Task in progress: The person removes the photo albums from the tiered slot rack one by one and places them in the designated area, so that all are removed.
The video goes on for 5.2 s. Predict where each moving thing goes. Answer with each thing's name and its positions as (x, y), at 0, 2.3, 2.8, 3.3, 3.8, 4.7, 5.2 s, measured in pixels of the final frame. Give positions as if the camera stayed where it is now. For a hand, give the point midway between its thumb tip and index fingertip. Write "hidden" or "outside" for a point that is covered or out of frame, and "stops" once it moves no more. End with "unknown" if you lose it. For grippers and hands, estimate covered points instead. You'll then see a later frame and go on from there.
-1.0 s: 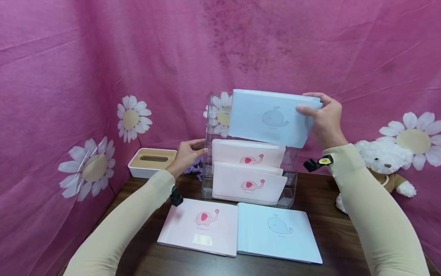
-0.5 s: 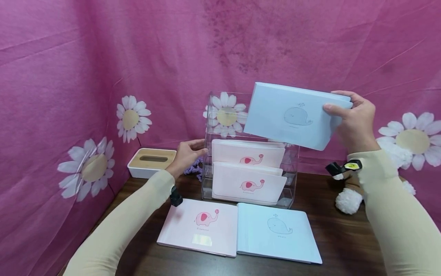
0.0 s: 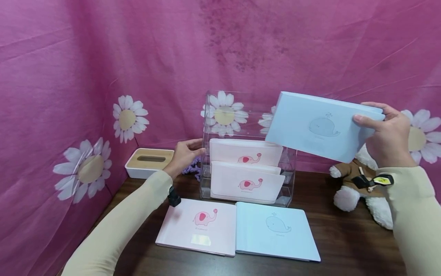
blue whale photo album: (321, 126) hidden hidden hidden (349, 236) (336, 237) (336, 237)

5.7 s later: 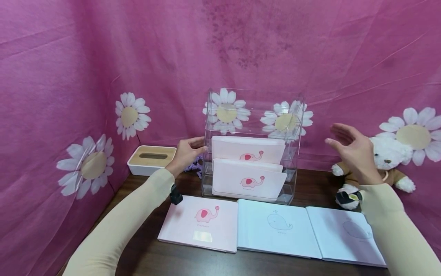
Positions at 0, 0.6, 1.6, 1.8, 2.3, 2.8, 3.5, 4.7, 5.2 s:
pink elephant photo album: (248, 153) (248, 153) (248, 153) (248, 153) (247, 153) (247, 152) (250, 151) (260, 131) (260, 140)
right hand: (337, 132) (294, 128) (270, 142) (269, 142) (267, 144) (268, 144) (271, 139) (290, 116) (292, 126)

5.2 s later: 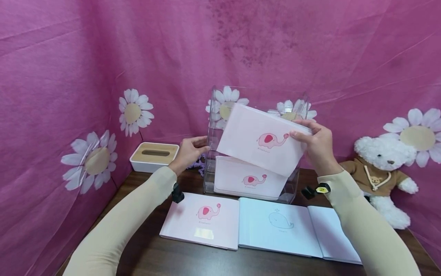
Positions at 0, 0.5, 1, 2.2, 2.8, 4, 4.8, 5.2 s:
pink elephant photo album: (263, 139) (259, 155) (251, 176) (234, 232) (228, 254) (226, 268) stops
right hand: (296, 125) (292, 141) (283, 161) (260, 212) (253, 234) (250, 255) stops

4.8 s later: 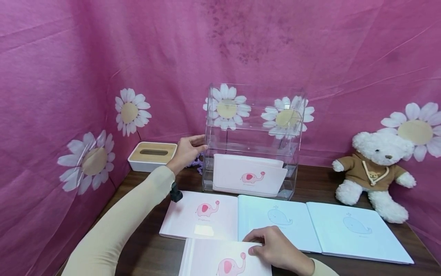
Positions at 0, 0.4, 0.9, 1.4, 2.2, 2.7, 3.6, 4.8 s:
right hand: (249, 253) (250, 250) (253, 236) (260, 205) (276, 163) (274, 158) (267, 163) (267, 163)

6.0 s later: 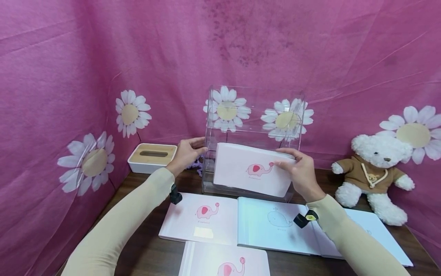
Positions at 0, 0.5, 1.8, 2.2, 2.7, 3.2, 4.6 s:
pink elephant photo album: (254, 169) (276, 167) (330, 210) (331, 235) (324, 265) (322, 271) (317, 273)
right hand: (281, 155) (309, 153) (371, 195) (368, 214) (352, 239) (342, 251) unknown

